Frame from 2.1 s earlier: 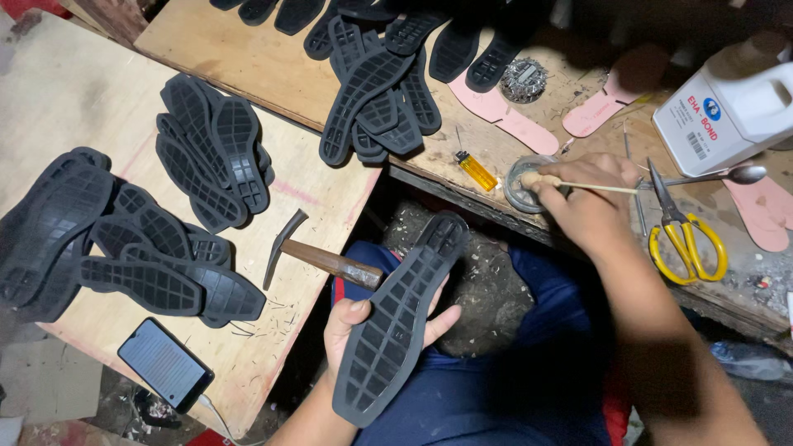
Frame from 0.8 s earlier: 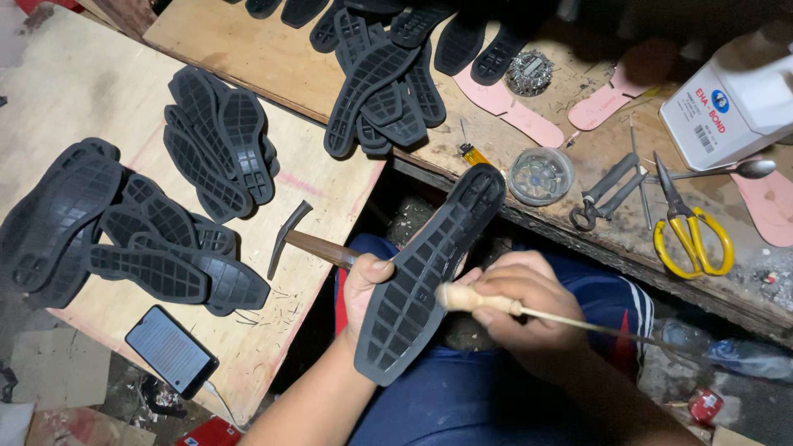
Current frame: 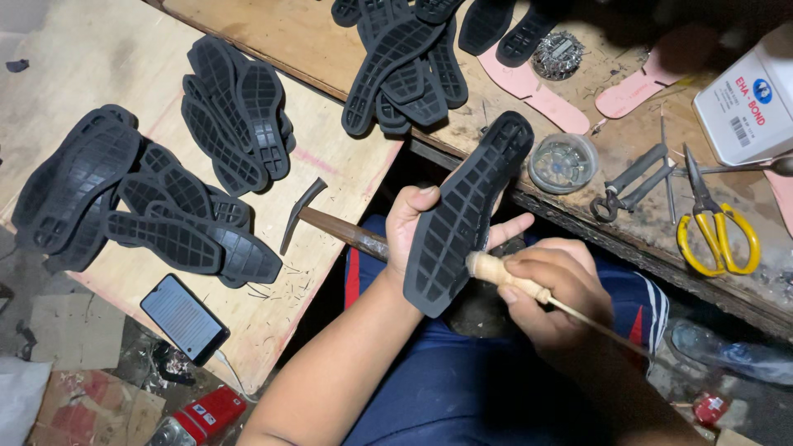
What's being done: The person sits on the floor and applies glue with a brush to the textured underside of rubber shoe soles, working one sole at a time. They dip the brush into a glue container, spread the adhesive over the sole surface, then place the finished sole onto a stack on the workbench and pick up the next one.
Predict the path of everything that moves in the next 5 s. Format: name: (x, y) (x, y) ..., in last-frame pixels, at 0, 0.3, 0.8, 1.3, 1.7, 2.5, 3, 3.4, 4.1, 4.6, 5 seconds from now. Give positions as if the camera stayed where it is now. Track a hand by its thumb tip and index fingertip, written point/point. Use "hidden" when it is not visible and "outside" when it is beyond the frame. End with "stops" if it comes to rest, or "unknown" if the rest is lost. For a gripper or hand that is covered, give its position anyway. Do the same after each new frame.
black rubber shoe sole: (467, 214) (463, 214) (470, 229) (468, 221) (480, 235) (475, 265) (460, 273) (478, 235) (471, 214) (463, 199) (439, 189)
long wooden glue brush: (570, 312) (554, 331) (538, 345) (541, 352) (517, 350) (606, 250) (552, 316) (527, 316) (542, 339) (532, 340) (533, 337)
left hand: (430, 191)/(486, 159) (433, 184)/(484, 151) (453, 196)/(487, 167) (449, 202)/(481, 154) (426, 192)/(496, 168) (432, 230)/(492, 200) (435, 239)/(488, 209) (432, 204)/(485, 181) (434, 185)/(474, 145) (425, 186)/(465, 129) (397, 177)/(440, 117)
right hand: (488, 306)/(499, 284) (480, 316)/(485, 301) (469, 320)/(472, 301) (467, 328)/(473, 306) (464, 314)/(468, 297) (520, 234)/(529, 216) (493, 266)/(500, 255) (461, 286)/(470, 260) (466, 335)/(470, 312) (464, 309)/(466, 292) (472, 307)/(477, 293)

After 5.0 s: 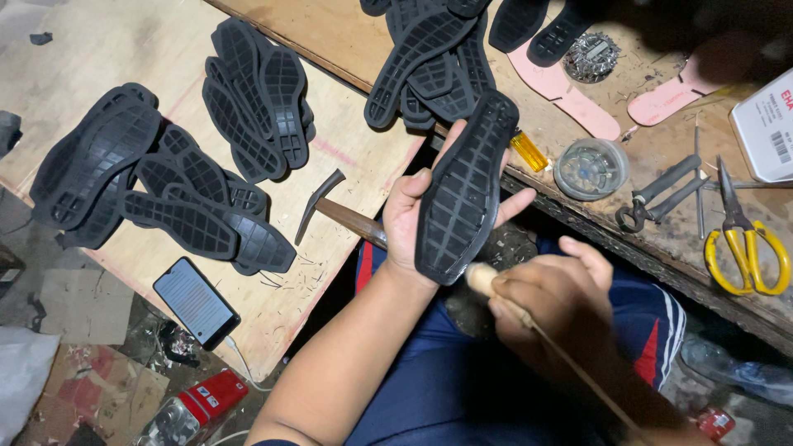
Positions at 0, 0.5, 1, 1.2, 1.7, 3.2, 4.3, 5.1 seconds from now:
black rubber shoe sole: (465, 188) (450, 205) (459, 250) (459, 254) (462, 265) (447, 302) (448, 282) (486, 226)
long wooden glue brush: (553, 347) (634, 312) (585, 339) (578, 358) (647, 290) (615, 283) (627, 265) (531, 323)
left hand: (423, 174)/(470, 114) (385, 195)/(457, 130) (426, 218)/(479, 169) (423, 225)/(482, 183) (431, 240)/(497, 194) (433, 283)/(493, 225) (443, 251)/(494, 222) (443, 203)/(502, 192)
right hand: (490, 311)/(497, 297) (552, 285)/(570, 260) (503, 315)/(507, 295) (501, 328)/(507, 314) (539, 272)/(549, 250) (538, 250)/(550, 225) (531, 240)/(542, 226) (463, 293)/(472, 278)

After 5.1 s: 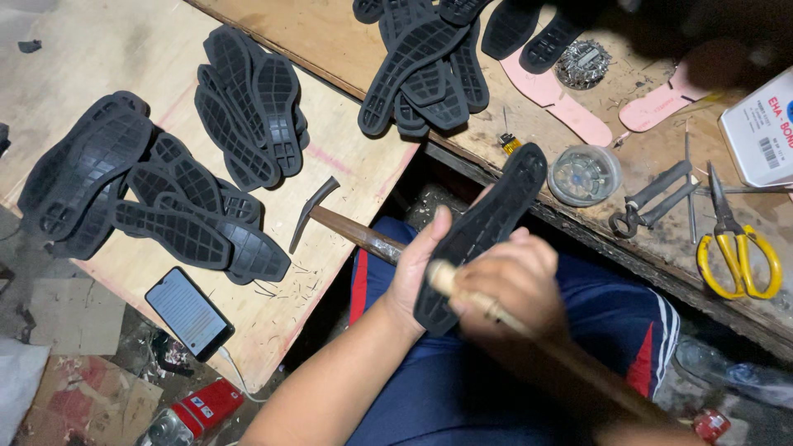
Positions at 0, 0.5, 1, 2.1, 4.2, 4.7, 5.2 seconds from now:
black rubber shoe sole: (481, 233) (461, 231) (485, 228) (341, 225) outside stops
long wooden glue brush: (527, 331) (565, 307) (553, 308) (585, 304) hidden (595, 315) hidden
left hand: (438, 211)/(496, 199) (420, 200)/(469, 173) (446, 196)/(503, 181) (298, 220)/(339, 192) (324, 66)/(395, 125) unknown
right hand: (459, 301)/(468, 286) (489, 278)/(497, 268) (485, 275)/(490, 265) (519, 284)/(526, 266) (545, 292)/(544, 286) (552, 289)/(547, 278) (554, 290)/(552, 274)

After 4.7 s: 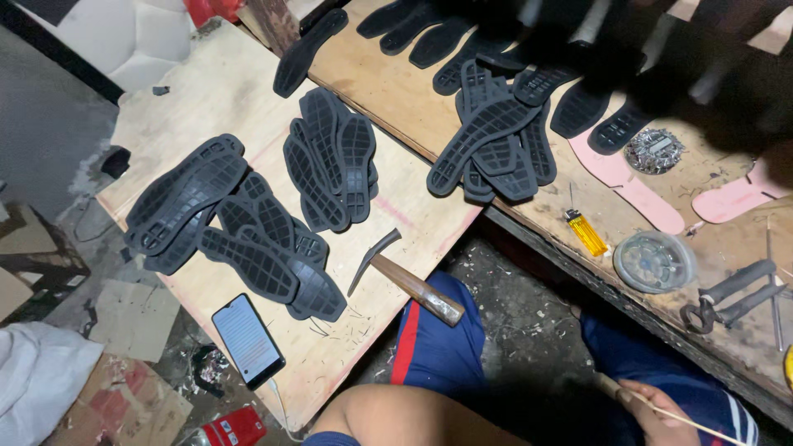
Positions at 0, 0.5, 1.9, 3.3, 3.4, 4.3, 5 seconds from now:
black rubber shoe sole: (473, 138) (473, 138) (472, 393) (504, 386) (503, 385) (494, 382) (496, 358)
long wooden glue brush: (657, 410) hidden (747, 273) (701, 409) (698, 410) (672, 395) (679, 359)
right hand: (607, 372)/(601, 358) (608, 373)/(606, 355) (678, 260)/(693, 245) (614, 349)/(630, 332) (612, 355)/(632, 338) (584, 359)/(598, 347) (600, 322)/(613, 303)

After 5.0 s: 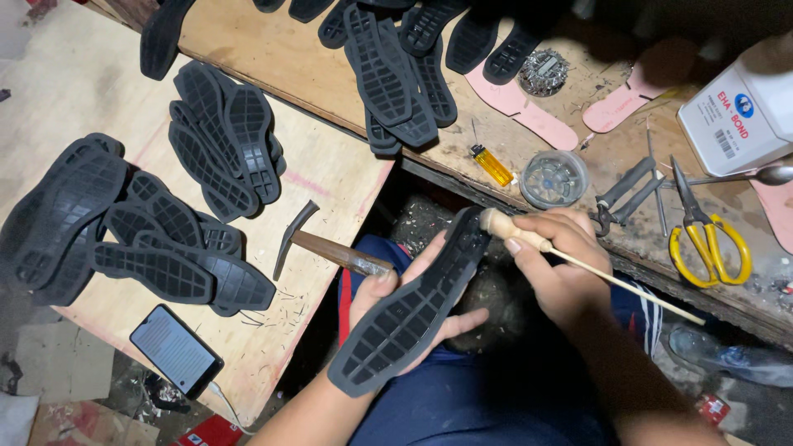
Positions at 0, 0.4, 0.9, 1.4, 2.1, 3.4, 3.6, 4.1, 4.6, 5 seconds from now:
black rubber shoe sole: (419, 304) (415, 298) (409, 302) (410, 299) (434, 279) (452, 237) (450, 244) (463, 248) (464, 254) (450, 266)
long wooden glue brush: (579, 263) (557, 309) (557, 310) (590, 178) (606, 258) (527, 365) (535, 361) (526, 354) (508, 361) (532, 324)
left hand: (394, 282)/(455, 233) (376, 290)/(442, 223) (372, 288)/(439, 232) (371, 296)/(435, 230) (392, 284)/(461, 210) (426, 219)/(465, 172) (426, 222)/(465, 183) (443, 238)/(474, 188) (395, 233)/(469, 202) (366, 238)/(470, 206)
right hand: (511, 247)/(519, 227) (484, 301)/(485, 287) (495, 282)/(490, 262) (556, 187)/(558, 175) (527, 246)/(533, 223) (465, 345)/(466, 321) (462, 343)/(465, 328) (455, 338)/(453, 328) (454, 327)/(457, 304) (463, 304)/(468, 287)

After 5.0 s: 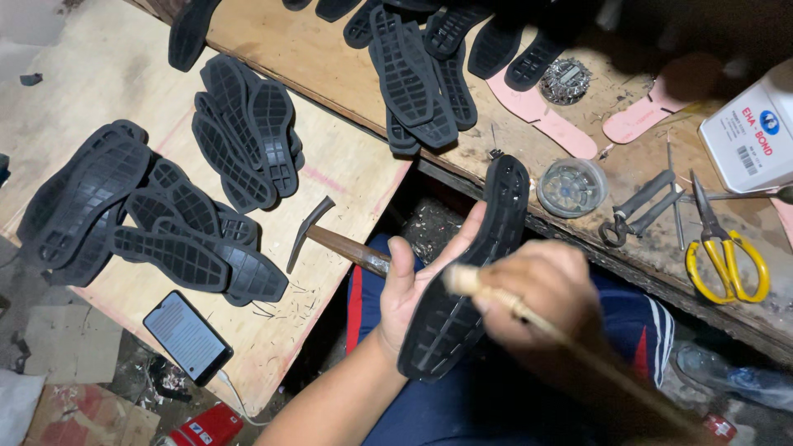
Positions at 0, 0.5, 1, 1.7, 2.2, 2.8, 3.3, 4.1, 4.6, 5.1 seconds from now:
black rubber shoe sole: (467, 266) (462, 277) (463, 270) (458, 231) (450, 225) (457, 250) (437, 297) (435, 309) (421, 303) (423, 306)
long wooden glue brush: (548, 328) (564, 313) (565, 293) (496, 383) (529, 357) (520, 360) (578, 286) (560, 303) (623, 271) (580, 325)
left hand: (386, 234)/(489, 209) (378, 239)/(490, 223) (392, 234)/(484, 221) (397, 201)/(461, 173) (381, 193)/(460, 161) (424, 221)/(478, 194) (403, 278)/(480, 228) (412, 297)/(474, 245) (390, 294)/(457, 236) (391, 292)/(468, 243)
right hand: (478, 305)/(485, 288) (503, 274)/(501, 253) (495, 267)/(504, 248) (444, 354)/(435, 337) (472, 330)/(475, 318) (460, 313)/(457, 299) (514, 264)/(525, 245) (504, 262)/(513, 247) (541, 243)/(551, 222) (513, 294)/(520, 272)

